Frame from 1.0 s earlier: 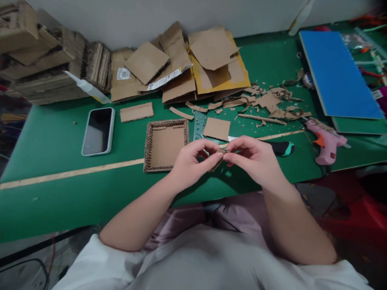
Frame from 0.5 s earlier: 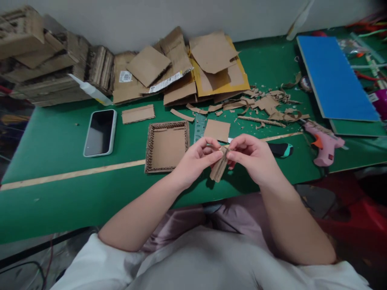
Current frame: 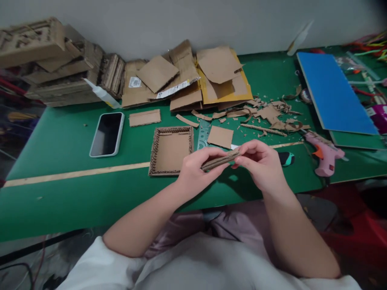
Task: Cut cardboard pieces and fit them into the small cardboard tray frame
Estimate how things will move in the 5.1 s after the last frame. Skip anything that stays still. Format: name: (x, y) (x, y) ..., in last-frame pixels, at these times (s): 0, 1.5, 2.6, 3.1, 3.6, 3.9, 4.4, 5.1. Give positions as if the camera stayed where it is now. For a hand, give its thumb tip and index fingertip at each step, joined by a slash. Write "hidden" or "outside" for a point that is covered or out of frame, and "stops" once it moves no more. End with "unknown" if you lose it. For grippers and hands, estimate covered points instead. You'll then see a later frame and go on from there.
narrow cardboard strip: (219, 163) (218, 154) (226, 173) (228, 170) (228, 174) (221, 163) (222, 155) (224, 156)
left hand: (226, 164)/(226, 157) (224, 159)/(216, 139) (229, 170)/(226, 153) (227, 165)/(223, 164) (229, 168)/(224, 168) (221, 155)/(218, 154) (227, 163)/(220, 161) (227, 165)/(223, 162)
right hand: (234, 160)/(240, 154) (227, 161)/(226, 152) (229, 161)/(224, 164) (228, 163)/(226, 155) (231, 163)/(231, 161) (224, 168)/(225, 167) (226, 164)/(227, 161) (229, 165)/(229, 159)

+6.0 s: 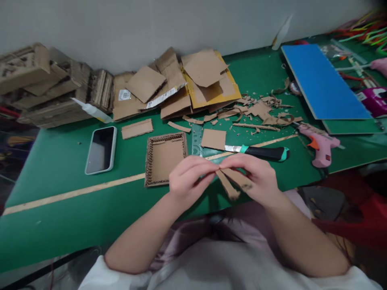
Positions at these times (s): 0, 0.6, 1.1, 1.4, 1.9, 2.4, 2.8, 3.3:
narrow cardboard strip: (227, 185) (228, 229) (216, 208) (214, 162) (157, 146) (159, 146) (163, 147) (164, 150)
wider cardboard strip: (238, 179) (248, 228) (314, 172) (240, 125) (224, 113) stops
small cardboard tray frame: (166, 160) (166, 160) (166, 160) (166, 160) (166, 160) (167, 163) (170, 165) (173, 168)
left hand: (216, 173)/(220, 169) (217, 192)/(221, 186) (216, 182)/(218, 180) (203, 165)/(205, 164) (148, 152)/(150, 151) (145, 146)/(147, 138) (152, 151)/(155, 140) (147, 150)/(154, 147)
right hand: (227, 172)/(219, 169) (229, 190)/(218, 189) (262, 156)/(264, 148) (248, 130)/(246, 111) (170, 143)/(165, 143) (171, 144)/(172, 143) (172, 146)/(173, 144) (176, 147)/(176, 146)

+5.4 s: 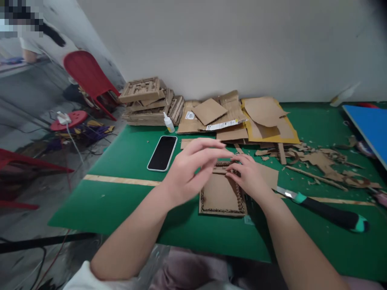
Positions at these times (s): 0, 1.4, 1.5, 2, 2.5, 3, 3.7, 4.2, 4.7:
narrow cardboard strip: (220, 171) (220, 170) (220, 168) (218, 158) (217, 157) (218, 158) stops
small square cardboard piece: (267, 176) (267, 176) (267, 176) (264, 172) (267, 166) (276, 164) (288, 163) (328, 148) outside
left hand: (213, 167)/(233, 166) (211, 169)/(213, 168) (210, 167)/(212, 166) (204, 161)/(206, 158) (204, 161)/(206, 158) (205, 162)/(207, 160) (206, 163)/(208, 160) (207, 164)/(209, 162) (207, 165)/(210, 162)
right hand: (227, 172)/(227, 172) (227, 170)/(227, 171) (230, 167)/(228, 166) (262, 182)/(258, 161) (269, 167)/(266, 146) (273, 167)/(280, 162) (297, 165)/(299, 163) (330, 147)/(321, 148) outside

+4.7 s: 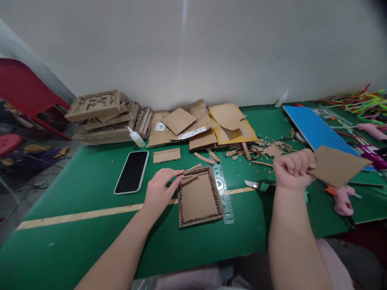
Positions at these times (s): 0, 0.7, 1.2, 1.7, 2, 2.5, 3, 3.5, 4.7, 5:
narrow cardboard strip: (192, 169) (190, 167) (168, 163) (170, 167) (169, 169) (164, 170) stops
small square cardboard piece: (337, 167) (240, 163) (201, 183) (203, 182) (202, 183) (199, 189) (196, 179) (193, 181) (195, 185) (193, 187)
left hand: (181, 177)/(183, 173) (180, 175)/(182, 172) (166, 167)/(167, 164) (165, 171)/(168, 169) (171, 170)/(172, 166) (192, 189)/(191, 167) (188, 185)/(189, 176) (185, 185)/(190, 180) (187, 184)/(183, 166) (184, 179)/(184, 165)
right hand: (309, 156)/(312, 167) (246, 151)/(243, 156) (213, 181)/(206, 169) (212, 182)/(221, 182) (212, 180)/(217, 177) (214, 176)/(209, 182) (214, 178)/(211, 183) (209, 180)/(210, 174) (208, 178)/(206, 170) (206, 180)/(207, 172)

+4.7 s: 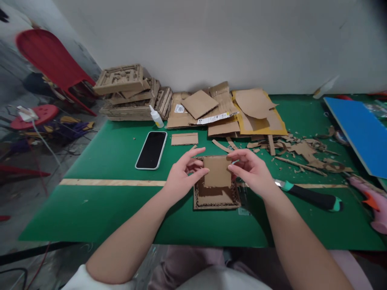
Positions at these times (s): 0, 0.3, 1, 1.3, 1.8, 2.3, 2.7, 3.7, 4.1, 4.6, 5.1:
small square cardboard piece: (217, 172) (215, 173) (218, 169) (216, 181) (209, 160) (215, 173) (215, 175) stops
left hand: (207, 169)/(204, 150) (205, 164)/(205, 150) (207, 166)/(201, 164) (212, 173)/(210, 165) (207, 164)/(195, 165) (212, 171)/(200, 175) (197, 158)/(190, 166) (200, 175)/(205, 176) (192, 166)/(195, 168) (202, 178)/(207, 177) (202, 178)/(207, 176)
right hand: (229, 166)/(228, 158) (227, 169)/(229, 160) (230, 162)/(234, 157) (225, 168)/(222, 157) (220, 176)/(221, 160) (225, 187)/(218, 180) (226, 185)/(218, 180) (222, 185)/(216, 181) stops

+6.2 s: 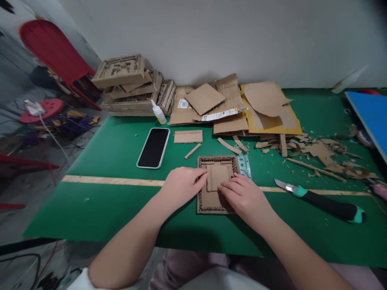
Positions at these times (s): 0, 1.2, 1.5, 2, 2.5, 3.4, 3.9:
left hand: (206, 174)/(207, 173) (180, 156)/(185, 149) (211, 173)/(214, 170) (208, 178)/(212, 177) stops

